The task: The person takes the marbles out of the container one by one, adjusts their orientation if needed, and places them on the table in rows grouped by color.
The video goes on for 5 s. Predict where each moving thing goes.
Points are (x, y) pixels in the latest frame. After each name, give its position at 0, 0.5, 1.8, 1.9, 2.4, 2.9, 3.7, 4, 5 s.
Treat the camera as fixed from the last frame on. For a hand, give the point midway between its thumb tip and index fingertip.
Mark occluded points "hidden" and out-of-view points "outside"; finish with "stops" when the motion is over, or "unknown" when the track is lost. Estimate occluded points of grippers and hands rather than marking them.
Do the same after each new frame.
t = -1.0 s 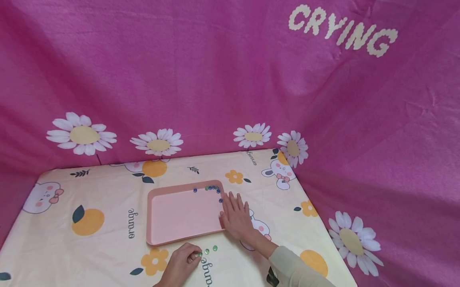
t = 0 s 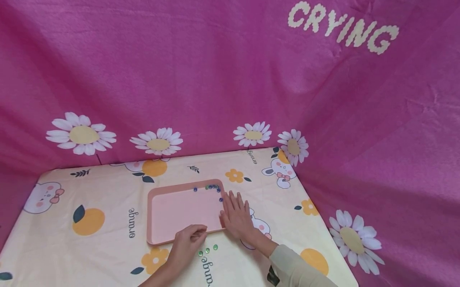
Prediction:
green glass marble: (207, 187) (207, 187) (207, 188) (206, 188) (206, 188) (206, 188) (205, 192) (202, 199) (195, 247)
left hand: (211, 227) (212, 197) (212, 187) (212, 187) (212, 185) (212, 185) (211, 191) (209, 196) (203, 243)

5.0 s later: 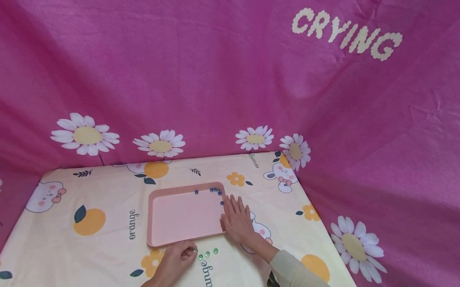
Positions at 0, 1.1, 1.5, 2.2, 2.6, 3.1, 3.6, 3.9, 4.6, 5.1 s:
left hand: (203, 246) (203, 248) (203, 249) (205, 242) (213, 210) (218, 191) (221, 189) (221, 188) (224, 189) (225, 189)

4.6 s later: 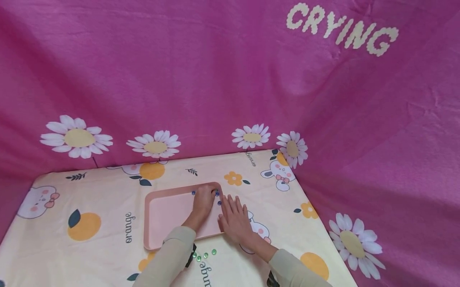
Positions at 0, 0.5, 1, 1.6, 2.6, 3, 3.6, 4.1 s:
green glass marble: (213, 191) (214, 191) (215, 191) (215, 190) (202, 205) (194, 226) (183, 249) (183, 256)
left hand: (221, 189) (222, 189) (221, 189) (221, 188) (207, 204) (199, 223) (190, 246) (190, 251)

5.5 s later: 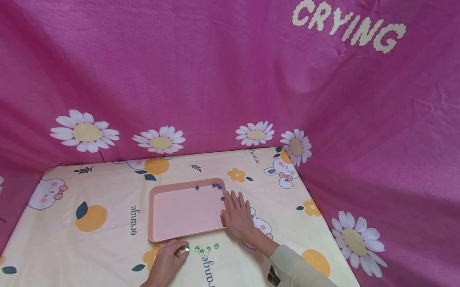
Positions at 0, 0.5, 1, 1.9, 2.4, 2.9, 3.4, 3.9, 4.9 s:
blue glass marble: (223, 199) (223, 199) (223, 199) (222, 198) (222, 196) (220, 203) (223, 221) (222, 237) (222, 257)
left hand: (194, 243) (201, 223) (218, 202) (228, 194) (227, 194) (224, 200) (227, 215) (228, 234) (228, 253)

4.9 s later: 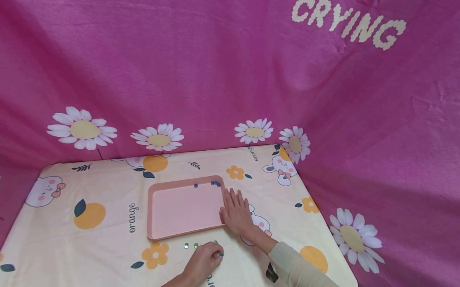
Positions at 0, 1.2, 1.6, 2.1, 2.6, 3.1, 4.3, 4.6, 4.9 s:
blue glass marble: (195, 185) (195, 185) (195, 185) (197, 185) (198, 186) (204, 185) (213, 232) (213, 252) (213, 257)
left hand: (226, 251) (228, 254) (222, 224) (207, 187) (204, 183) (210, 183) (218, 229) (219, 248) (218, 254)

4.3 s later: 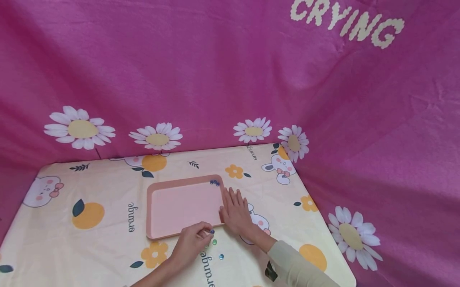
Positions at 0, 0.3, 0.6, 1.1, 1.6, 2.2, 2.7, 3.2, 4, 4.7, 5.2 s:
blue glass marble: (212, 231) (212, 251) (212, 256) stops
left hand: (217, 228) (218, 247) (217, 253) (217, 253) (217, 252) (217, 252) (217, 242) (217, 200) (216, 185) (218, 179) (215, 181)

